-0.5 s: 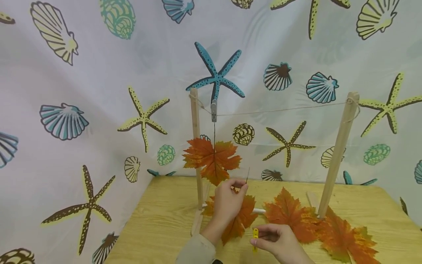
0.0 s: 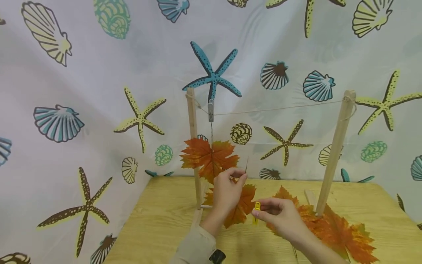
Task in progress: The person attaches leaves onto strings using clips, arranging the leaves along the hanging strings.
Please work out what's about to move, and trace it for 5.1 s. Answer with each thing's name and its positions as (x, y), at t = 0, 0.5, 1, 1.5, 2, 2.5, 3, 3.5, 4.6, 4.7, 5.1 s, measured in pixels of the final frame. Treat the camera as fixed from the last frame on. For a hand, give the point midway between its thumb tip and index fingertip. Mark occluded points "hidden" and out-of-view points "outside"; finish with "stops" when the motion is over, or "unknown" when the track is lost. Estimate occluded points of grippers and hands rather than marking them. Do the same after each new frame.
orange maple leaf: (234, 204) (235, 197) (235, 191) (235, 187) (236, 181) (236, 174) (233, 170) (232, 166) (233, 159) stops
yellow clothespin: (256, 212) (260, 198) (261, 182) (257, 160) (250, 144) (242, 126) (241, 114) (241, 106) (241, 112) stops
left hand: (233, 169) (232, 162) (231, 156) (228, 148) (227, 142) (226, 137) (223, 135) (224, 133) (226, 129) stops
right hand: (239, 198) (242, 187) (243, 173) (239, 152) (233, 136) (226, 121) (225, 110) (224, 103) (224, 109) stops

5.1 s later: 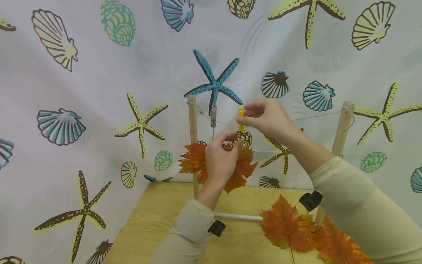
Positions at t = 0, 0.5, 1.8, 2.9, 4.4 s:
left hand: (227, 136) (227, 140) (241, 164) (242, 168) (251, 185)
right hand: (227, 117) (230, 117) (240, 156) (245, 174) (252, 198)

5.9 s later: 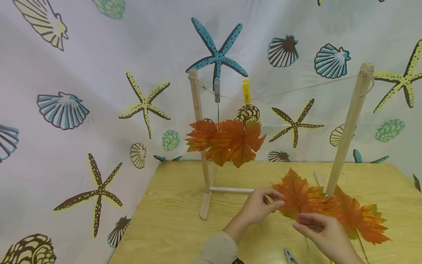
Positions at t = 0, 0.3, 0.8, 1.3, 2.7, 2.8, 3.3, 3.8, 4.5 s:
orange maple leaf: (297, 195) (297, 195) (297, 195) (297, 195) (297, 195) (297, 195) (304, 193) (288, 194) (272, 196)
gray clothespin: (290, 257) (290, 257) (290, 257) (290, 257) (290, 257) (290, 257) (290, 257) (295, 256) (302, 256)
left hand: (266, 194) (271, 198) (275, 202) (277, 206) (290, 216) (290, 217) (289, 217) (287, 216) (282, 209)
right hand: (275, 210) (277, 217) (279, 223) (280, 231) (284, 244) stops

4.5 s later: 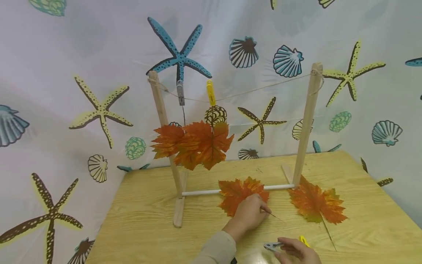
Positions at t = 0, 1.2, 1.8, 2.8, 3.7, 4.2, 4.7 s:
orange maple leaf: (241, 195) (223, 208) (239, 221) (244, 208) (246, 187) (244, 179) (244, 173)
gray clothespin: (273, 247) (277, 239) (279, 230) (277, 213) (272, 181) (265, 165) (261, 152)
left hand: (253, 205) (247, 195) (243, 185) (239, 170) (237, 153) (234, 146) (231, 139)
right hand: (258, 231) (258, 220) (258, 212) (256, 196) (252, 171) (245, 157) (241, 144)

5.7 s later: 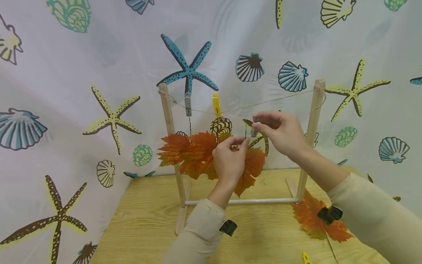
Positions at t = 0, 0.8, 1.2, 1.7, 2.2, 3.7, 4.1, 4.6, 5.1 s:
orange maple leaf: (247, 166) (244, 159) (242, 156) (242, 152) (242, 151) (246, 154) stops
gray clothespin: (255, 128) (248, 105) (247, 103) (245, 106) stops
left hand: (233, 137) (232, 131) (231, 128) (231, 126) (231, 127) (236, 133) (239, 139) (243, 141) (251, 147)
right hand: (237, 123) (232, 101) (229, 99) (228, 102) (229, 101) (240, 111) (240, 122) (246, 136) (258, 149)

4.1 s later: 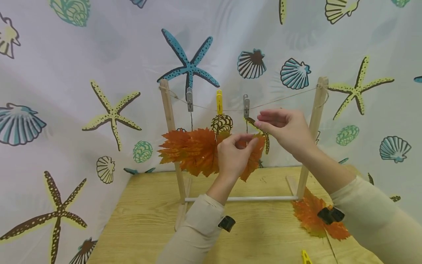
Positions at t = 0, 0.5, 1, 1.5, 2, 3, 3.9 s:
left hand: (240, 136) (244, 139) (252, 145) (255, 153) (259, 161) (277, 187) (296, 212)
right hand: (241, 120) (247, 134) (259, 148) (262, 159) (266, 177) (281, 208) (296, 237)

